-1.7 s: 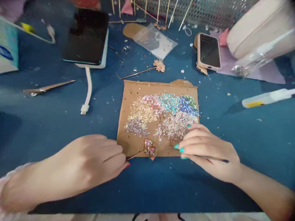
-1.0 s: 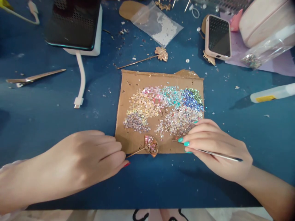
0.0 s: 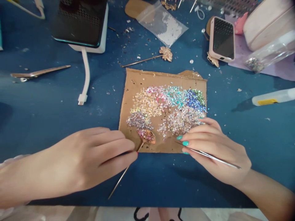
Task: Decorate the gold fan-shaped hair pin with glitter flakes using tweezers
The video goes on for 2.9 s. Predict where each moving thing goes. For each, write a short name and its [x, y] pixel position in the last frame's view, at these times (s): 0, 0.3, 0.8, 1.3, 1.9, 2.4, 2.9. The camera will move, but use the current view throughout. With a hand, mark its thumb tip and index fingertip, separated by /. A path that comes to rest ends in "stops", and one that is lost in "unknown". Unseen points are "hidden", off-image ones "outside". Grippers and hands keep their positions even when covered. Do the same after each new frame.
gold fan-shaped hair pin: hidden [142, 137] [145, 139] [148, 141] stops
metal tweezers: [207, 155] [203, 156] [205, 156] [199, 155] [198, 159] [197, 157] [200, 158]
right hand: [185, 145]/[186, 149] [184, 148]/[183, 150] [182, 150]/[183, 151] [179, 151]/[178, 149] [178, 151]/[176, 150] [178, 148]/[176, 148] [181, 148]/[177, 149]

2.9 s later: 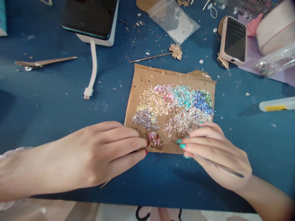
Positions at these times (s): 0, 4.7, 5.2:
metal tweezers: [208, 161] [191, 83] [197, 85]
right hand: [188, 149]/[184, 150] [176, 86]/[172, 87] [179, 88]/[175, 89]

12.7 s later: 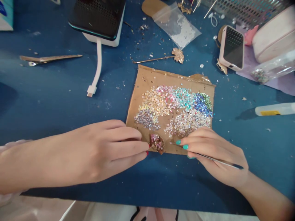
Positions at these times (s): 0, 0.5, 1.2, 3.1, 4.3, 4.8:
gold fan-shaped hair pin: [155, 144] [156, 146] [156, 151] [156, 150] [156, 149] [160, 142]
metal tweezers: [207, 157] [210, 158] [208, 173] [203, 176] [205, 178] [208, 167]
left hand: [135, 163]/[146, 156] [138, 167]/[143, 160] [135, 158]/[151, 152] [139, 154]/[150, 150] [136, 156]/[152, 151] [136, 151]/[152, 149]
right hand: [189, 151]/[186, 152] [192, 153]/[187, 155] [189, 164]/[182, 167] [183, 171]/[178, 170] [183, 169]/[179, 172] [188, 157]/[183, 161]

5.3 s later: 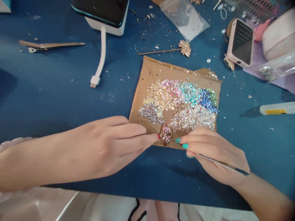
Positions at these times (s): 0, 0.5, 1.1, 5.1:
metal tweezers: [210, 159] [209, 161] [209, 162] [233, 134]
left hand: [136, 142]/[159, 140] [138, 144]/[153, 145] [142, 145]/[153, 145] unknown
right hand: [191, 149]/[185, 152] [189, 152]/[184, 153] [189, 151]/[185, 152] [213, 131]/[211, 130]

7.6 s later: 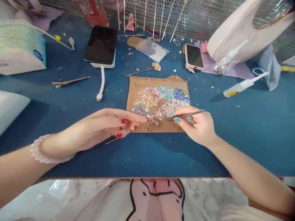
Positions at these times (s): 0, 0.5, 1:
left hand: [128, 122]/[145, 123] [137, 133]/[136, 137] [137, 127]/[133, 132]

